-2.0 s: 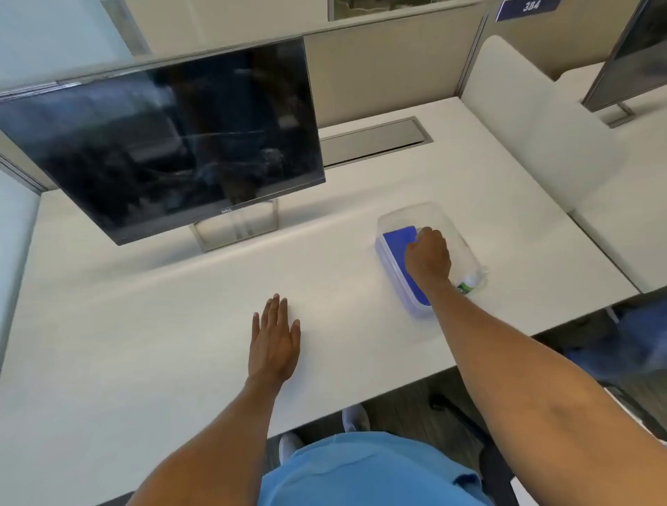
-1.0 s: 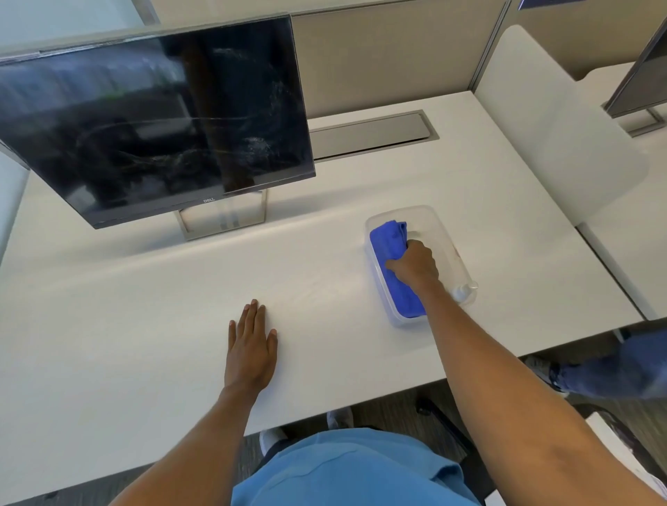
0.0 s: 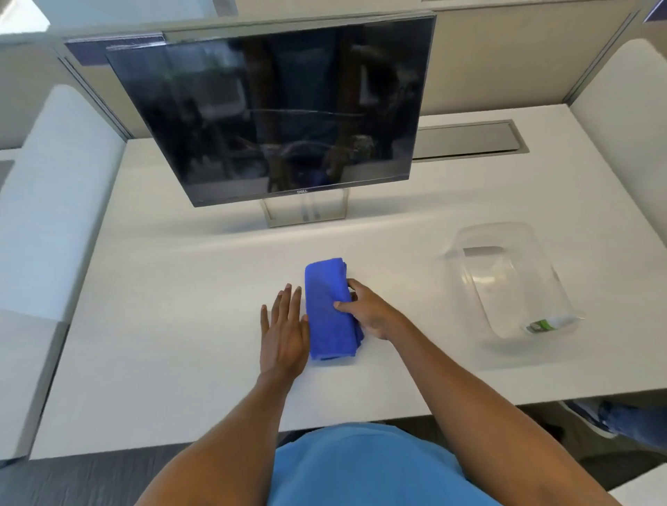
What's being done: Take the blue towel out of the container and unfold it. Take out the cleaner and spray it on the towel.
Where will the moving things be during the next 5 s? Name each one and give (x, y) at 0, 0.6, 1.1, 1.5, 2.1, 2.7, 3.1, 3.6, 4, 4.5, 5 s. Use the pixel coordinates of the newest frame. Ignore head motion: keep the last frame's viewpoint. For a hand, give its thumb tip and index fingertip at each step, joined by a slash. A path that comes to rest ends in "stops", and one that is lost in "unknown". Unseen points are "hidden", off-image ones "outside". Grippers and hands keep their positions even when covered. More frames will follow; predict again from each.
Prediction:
small white spray bottle with green label: (548, 324) (548, 324) (548, 324) (548, 324) (546, 322) (549, 297) (452, 264) (358, 295) (356, 294) (361, 295) (362, 292)
small clear bottle cap: (575, 318) (575, 318) (575, 318) (575, 318) hidden hidden hidden (362, 285) (360, 283) (366, 272) (407, 262)
left hand: (299, 315)/(293, 289) (332, 311)/(328, 285) (337, 309)/(335, 284) (344, 311)/(338, 284) (375, 312)/(371, 288) (376, 311)/(373, 287) (370, 307)/(368, 282) (365, 309)/(362, 284) (361, 300)/(358, 283) (368, 297)/(365, 292) (371, 293)/(362, 283)
right hand: (332, 304)/(334, 286) (341, 297)/(349, 276) (361, 290)/(367, 278) (476, 274)/(476, 264) (557, 323)/(567, 311) (559, 295)/(565, 286) (454, 265)/(458, 254) (361, 289)/(358, 288) (354, 288)/(360, 285) (368, 275)/(365, 268) (406, 267)/(408, 259)

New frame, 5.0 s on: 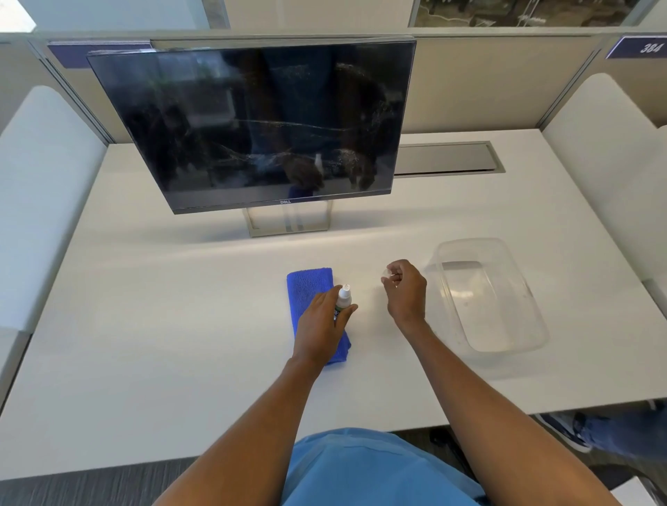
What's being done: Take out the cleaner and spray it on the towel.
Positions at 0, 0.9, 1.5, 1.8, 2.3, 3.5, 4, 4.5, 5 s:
small white spray bottle with green label: (343, 304) (343, 299) (350, 301) (344, 302) (329, 299) (318, 294) (320, 296) (322, 296) (323, 305)
left hand: (352, 305)/(343, 295) (357, 299)/(345, 291) (360, 303)/(349, 307) (353, 309)/(345, 316) (335, 305)/(332, 310) (303, 332)/(304, 308) stops
right hand: (387, 279)/(389, 271) (361, 311)/(366, 277) (344, 319)/(352, 272) (340, 315)/(342, 272) (324, 313)/(323, 275) (314, 297)/(318, 275) (316, 300)/(321, 278) (318, 300)/(323, 277) (316, 304)/(318, 294)

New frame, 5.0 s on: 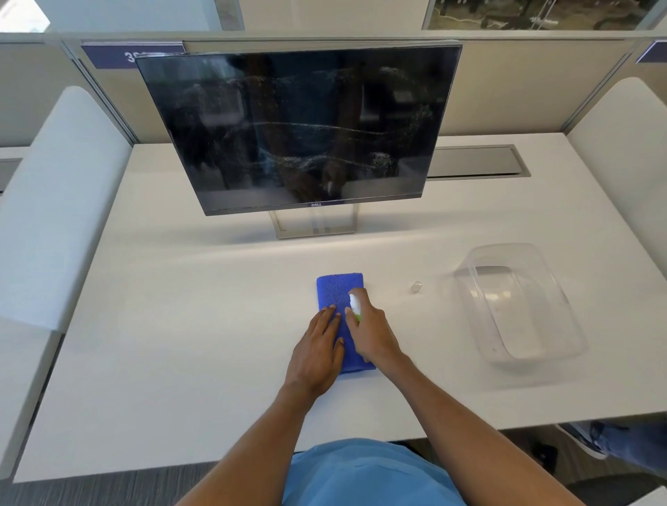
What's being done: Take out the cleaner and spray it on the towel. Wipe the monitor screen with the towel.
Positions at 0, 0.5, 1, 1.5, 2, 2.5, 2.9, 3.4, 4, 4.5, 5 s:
blue towel: (345, 322) (345, 322) (345, 322) (345, 322) (345, 322) (345, 322) (345, 322) (345, 322) (345, 322) (352, 288) (411, 193)
small white spray bottle with green label: (356, 309) (362, 328) (369, 336) (371, 343) (396, 324) (421, 307) (422, 312) stops
left hand: (337, 336)/(334, 310) (335, 337)/(334, 311) (335, 337)/(334, 312) (337, 336)/(334, 312) (336, 336)/(334, 312) (335, 337)/(335, 313) (336, 338)/(335, 313) (337, 337)/(335, 313) (334, 338)/(331, 309) (337, 280)/(332, 252) (381, 174)/(376, 135)
right hand: (349, 308)/(351, 298) (355, 329)/(355, 312) (362, 337)/(363, 325) (363, 342)/(363, 323) (383, 327)/(397, 297) (405, 312)/(416, 298) (404, 316)/(420, 299) (377, 339)/(382, 328) (346, 312)/(353, 312) (346, 273)/(353, 271) (417, 178)/(413, 167)

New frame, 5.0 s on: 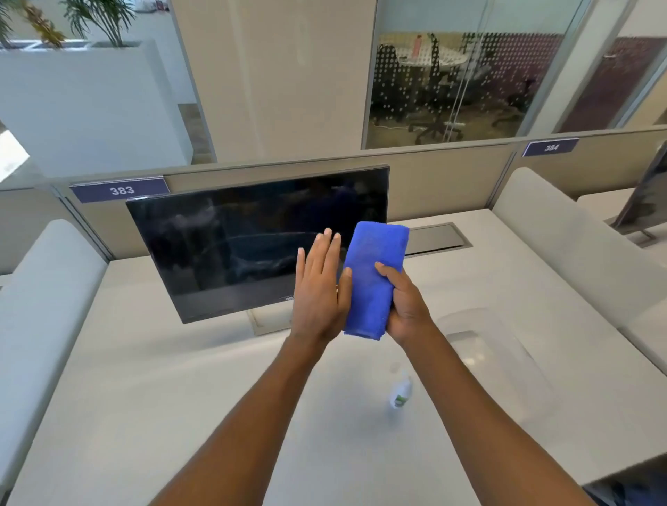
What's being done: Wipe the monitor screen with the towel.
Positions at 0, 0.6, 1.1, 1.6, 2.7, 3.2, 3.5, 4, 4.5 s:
blue towel: (372, 280) (379, 190) (371, 198) (340, 209) (375, 183) (375, 242) (367, 270) (377, 175) (342, 234)
left hand: (343, 269)/(334, 238) (286, 188)/(271, 161) (274, 184)/(269, 177) (270, 180)/(269, 176) (275, 183)/(270, 172) (277, 184)/(271, 172) (276, 185)/(271, 173) stops
right hand: (374, 268)/(369, 258) (386, 204)/(396, 168) (363, 212)/(367, 173) (332, 222)/(316, 194) (390, 186)/(365, 158) (380, 249)/(359, 228) (372, 275)/(345, 262) (382, 184)/(384, 152) (338, 245)/(316, 229)

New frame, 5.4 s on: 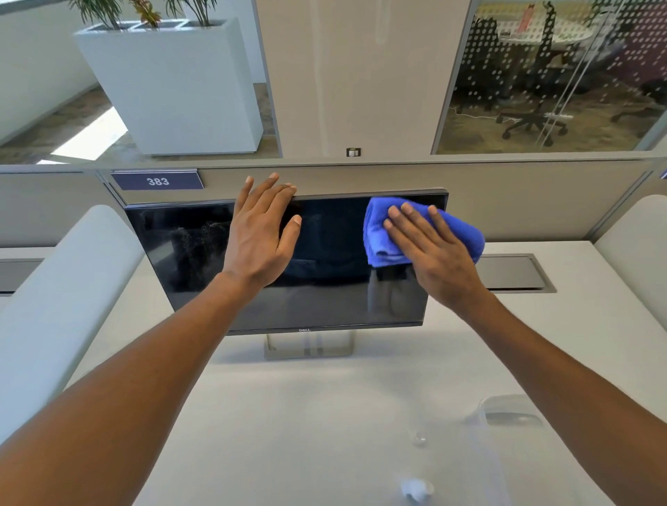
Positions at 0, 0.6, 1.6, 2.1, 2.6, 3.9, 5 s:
blue towel: (421, 233) (354, 288) (420, 236) (382, 233) (299, 261) (404, 236) (383, 326)
left hand: (293, 212)/(291, 188) (290, 212)/(288, 190) (288, 210)/(285, 184) (179, 214)/(180, 189) (177, 212)/(185, 192) (180, 214)/(185, 192) (181, 215)/(185, 191)
right hand: (424, 238)/(396, 214) (351, 296)/(316, 280) (421, 242)/(392, 218) (376, 246)/(356, 210) (294, 272)/(261, 246) (400, 247)/(395, 206) (393, 330)/(350, 328)

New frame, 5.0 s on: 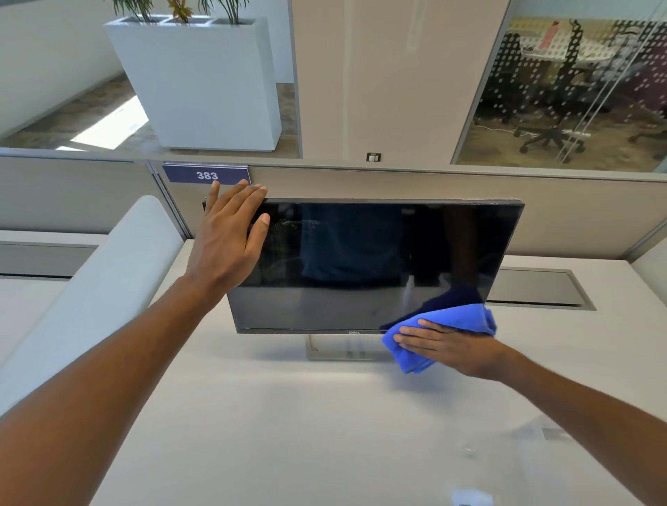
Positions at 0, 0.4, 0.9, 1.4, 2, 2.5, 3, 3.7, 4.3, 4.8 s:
blue towel: (439, 334) (441, 333) (389, 257) (432, 251) (294, 260) (293, 299) (274, 242) (300, 326) (349, 334) (286, 331)
left hand: (261, 211)/(261, 188) (263, 212)/(261, 188) (260, 214)/(260, 185) (219, 220)/(217, 186) (219, 221)/(219, 184) (217, 220)/(220, 185) (202, 212)/(218, 185) (218, 224)/(216, 188) stops
right hand: (449, 338)/(403, 334) (443, 340)/(402, 331) (393, 268)/(372, 228) (414, 253)/(445, 216) (277, 271)/(260, 234) (287, 304)/(252, 285) (262, 250)/(235, 215) (299, 338)/(265, 324) (338, 347)/(304, 331) (279, 342)/(249, 323)

